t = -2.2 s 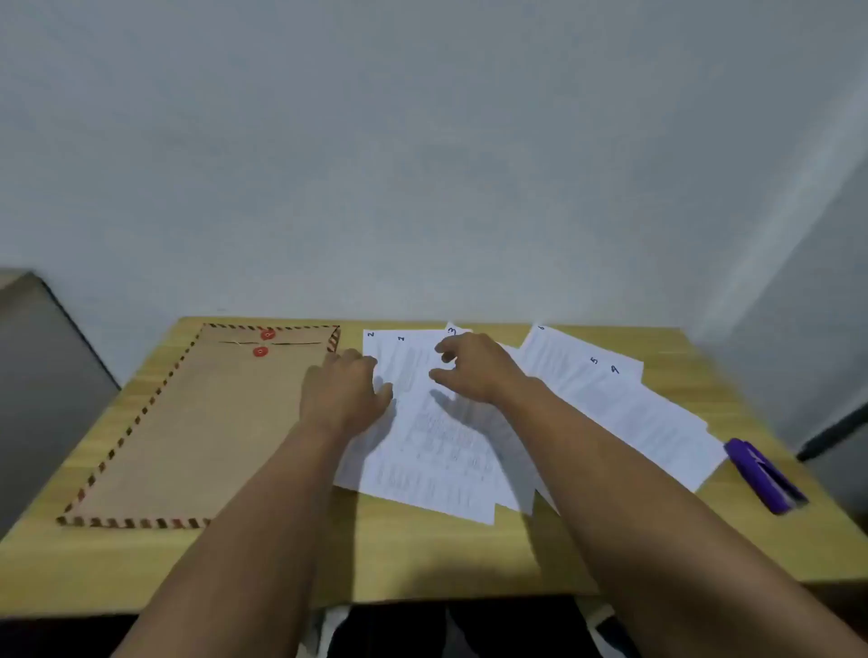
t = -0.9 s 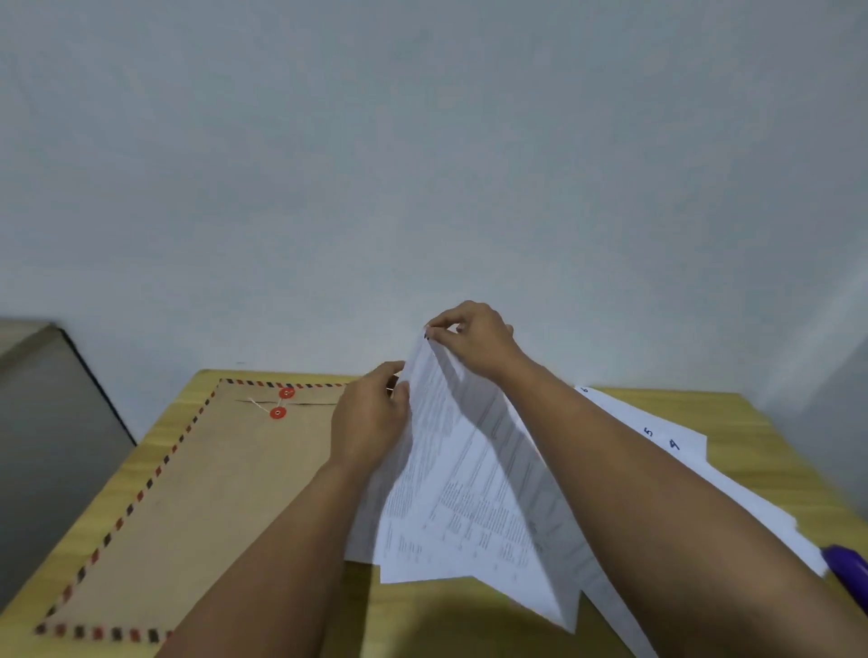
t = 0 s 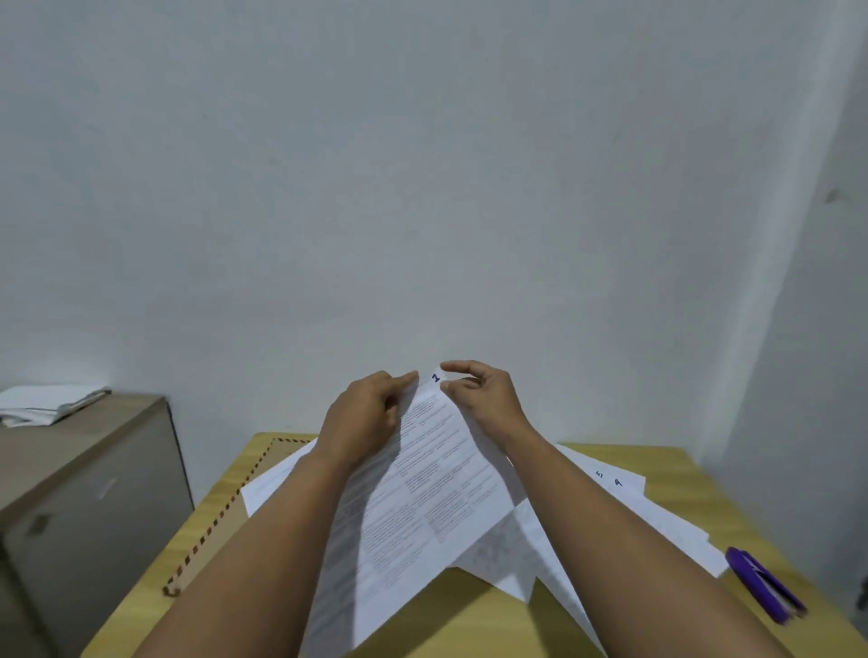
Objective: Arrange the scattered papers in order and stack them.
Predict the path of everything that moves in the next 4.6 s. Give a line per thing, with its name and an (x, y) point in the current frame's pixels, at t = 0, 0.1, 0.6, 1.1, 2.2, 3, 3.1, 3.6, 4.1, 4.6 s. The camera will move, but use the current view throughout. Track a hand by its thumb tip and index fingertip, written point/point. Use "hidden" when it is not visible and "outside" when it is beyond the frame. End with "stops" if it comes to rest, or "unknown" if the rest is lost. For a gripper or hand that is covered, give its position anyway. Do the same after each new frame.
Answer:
printed sheet numbered 1: (387, 502) (382, 516) (348, 545) (337, 535) (344, 513) (399, 465) (416, 481) (457, 492) stops
printed sheet numbered 2: (432, 501) (432, 501) (432, 501) (436, 498) (426, 464) (461, 461) (469, 489) (487, 520) hidden hidden
left hand: (396, 395)/(418, 372) (393, 410)/(414, 389) (354, 472)/(374, 453) (351, 473)/(366, 457) (345, 454)/(366, 439) (388, 349)/(408, 319) (405, 347)/(422, 319) (451, 372)/(449, 352) (456, 371)/(446, 359) (450, 367)/(431, 371)
right hand: (444, 389)/(442, 372) (438, 408)/(436, 392) (427, 454)/(421, 445) (411, 462)/(404, 445) (403, 407)/(405, 411) (456, 314)/(449, 314) (468, 315)/(461, 318) (492, 338)/(485, 335) (489, 364)/(489, 340) (501, 375)/(503, 361)

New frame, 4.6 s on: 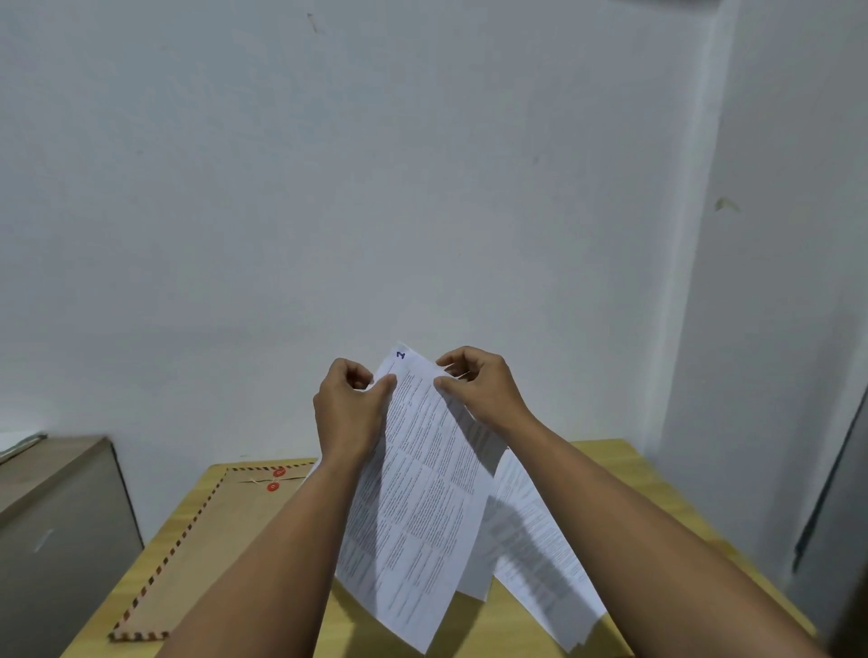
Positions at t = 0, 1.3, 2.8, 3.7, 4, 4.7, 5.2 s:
printed sheet numbered 1: (401, 491) (385, 557) (364, 519) (374, 478) (379, 477) (385, 483) (407, 541)
printed sheet numbered 3: (475, 549) (475, 549) (422, 486) (393, 466) hidden hidden hidden
left hand: (389, 378)/(370, 383) (375, 492)/(386, 491) (357, 455)/(373, 428) (366, 392)/(375, 362) (366, 386)/(375, 362) (389, 406)/(396, 364) (420, 468)/(438, 454)
right hand: (439, 383)/(439, 369) (452, 491)/(444, 479) (413, 400)/(410, 400) (402, 350)/(398, 350) (408, 353)/(404, 355) (432, 378)/(427, 374) (480, 462)/(472, 451)

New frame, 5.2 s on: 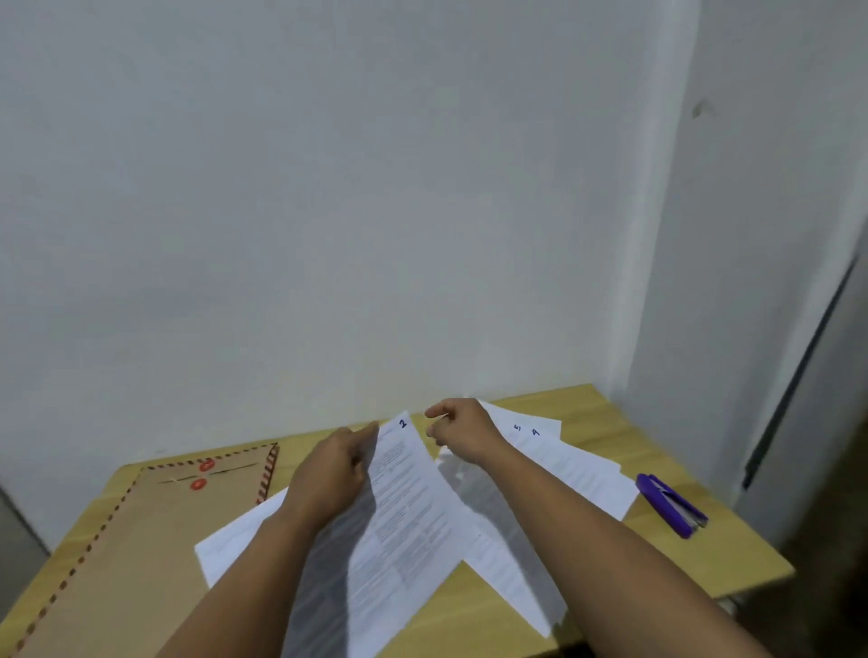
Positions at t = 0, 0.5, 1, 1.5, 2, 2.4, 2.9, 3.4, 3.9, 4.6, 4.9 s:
printed sheet numbered 1: (355, 540) (388, 548) (391, 557) (368, 541) (355, 505) (360, 500) (352, 503) (374, 505) (391, 546) (395, 557) (399, 561)
printed sheet numbered 4: (540, 522) (540, 522) (527, 503) (519, 480) (381, 528) (307, 593) (295, 591) hidden hidden hidden hidden
left hand: (365, 452)/(387, 432) (385, 484)/(404, 475) (386, 494)/(404, 461) (365, 469)/(384, 444) (344, 413)/(360, 371) (340, 402)/(353, 356) (341, 398)/(351, 356) (356, 410)/(368, 360) (380, 460)/(405, 442) (385, 497)/(411, 474) (385, 492)/(410, 477)
right hand: (438, 434)/(428, 421) (528, 453)/(539, 424) (545, 432)/(533, 418) (520, 371)/(518, 374) (431, 344)/(431, 345) (402, 338)/(400, 343) (393, 350)/(392, 343) (421, 375)/(411, 353) (452, 446)/(438, 434) (525, 477)/(549, 434) (539, 454)/(547, 441)

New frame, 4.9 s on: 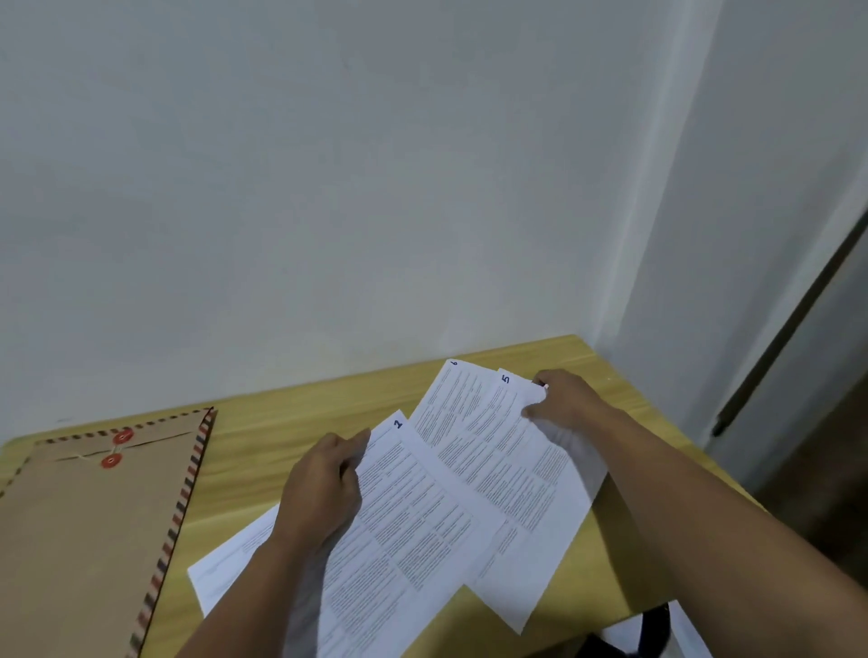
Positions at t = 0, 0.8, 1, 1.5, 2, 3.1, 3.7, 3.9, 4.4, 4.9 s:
printed sheet numbered 1: (359, 547) (331, 509) (322, 497) (308, 508) (344, 512) (372, 497) (344, 507) (322, 516) (315, 495) (318, 494)
printed sheet numbered 5: (506, 482) (370, 480) (324, 505) hidden hidden hidden hidden hidden hidden hidden
printed sheet numbered 6: (471, 448) (471, 448) (471, 448) (471, 448) (471, 448) (476, 454) (453, 465) (435, 476) (336, 456) (327, 477)
left hand: (343, 467)/(372, 449) (294, 392)/(324, 332) (273, 381)/(297, 322) (256, 374)/(285, 321) (308, 411)/(339, 376) (352, 443)/(376, 410) (330, 423)/(359, 385) (310, 412)/(338, 368) (238, 381)/(269, 322) (237, 366)/(268, 309)
right hand: (522, 417)/(532, 402) (432, 325)/(420, 344) (400, 323)/(385, 342) (364, 342)/(356, 360) (419, 385)/(406, 391) (467, 413)/(491, 391) (477, 367)/(470, 346) (474, 373)/(451, 373) (426, 341)/(413, 343) (428, 336)/(406, 343)

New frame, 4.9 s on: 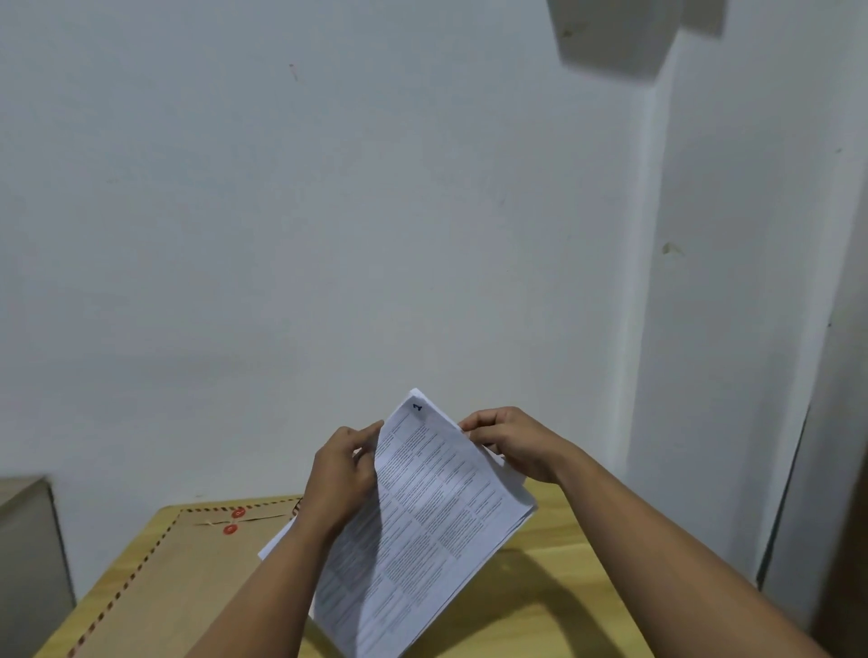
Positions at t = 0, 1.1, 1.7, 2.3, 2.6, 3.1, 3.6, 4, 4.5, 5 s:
printed sheet numbered 1: (403, 525) (421, 530) (431, 527) (446, 470) (457, 514) (454, 497) (421, 519) (438, 562) (439, 499) (457, 493)
left hand: (371, 444)/(392, 416) (378, 452)/(394, 428) (371, 466)/(398, 458) (381, 447)/(402, 437) (403, 506)/(423, 493) (398, 498)/(419, 489) (384, 473)/(404, 476) (428, 496)/(422, 508) (405, 461)/(428, 458) (405, 483)/(417, 480)
right hand: (469, 439)/(457, 442) (472, 439)/(464, 422) (495, 430)/(506, 408) (498, 472)/(486, 467) (502, 522)/(485, 518) (497, 508)/(478, 503) (508, 461)/(493, 459) (493, 462)/(480, 460) (530, 451)/(514, 446) (510, 499)/(493, 493)

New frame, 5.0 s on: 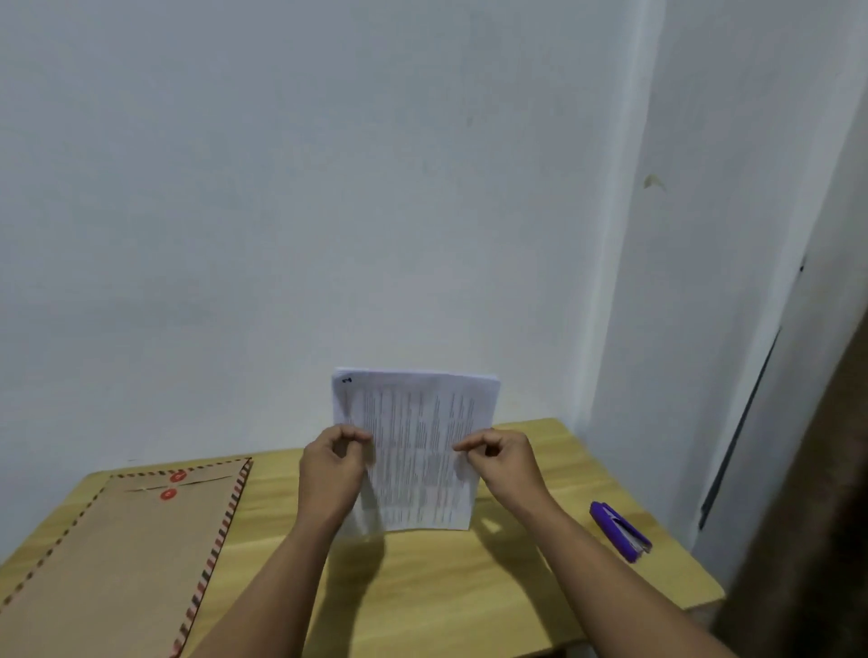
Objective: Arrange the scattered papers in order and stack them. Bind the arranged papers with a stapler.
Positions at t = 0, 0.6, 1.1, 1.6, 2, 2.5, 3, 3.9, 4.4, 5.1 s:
printed sheet numbered 1: (412, 452) (389, 467) (392, 543) (387, 579) stops
purple stapler: (620, 530) (620, 530) (620, 530) (620, 530) (596, 535) (493, 495) (492, 509) (474, 502) stops
left hand: (355, 443)/(369, 439) (342, 430)/(352, 442) (379, 488)/(392, 485) (396, 532)/(410, 513) (401, 527)/(413, 514) (428, 530)/(416, 512) (427, 533)/(414, 504) (427, 532)/(415, 505) stops
right hand: (471, 454)/(453, 450) (474, 418)/(466, 411) (456, 479)/(445, 468) (515, 489)/(513, 477) (582, 542)/(590, 522) (490, 507)/(507, 489) (479, 525)/(480, 502) (457, 510)/(455, 505) (459, 515)/(462, 514) (460, 513)/(470, 521)

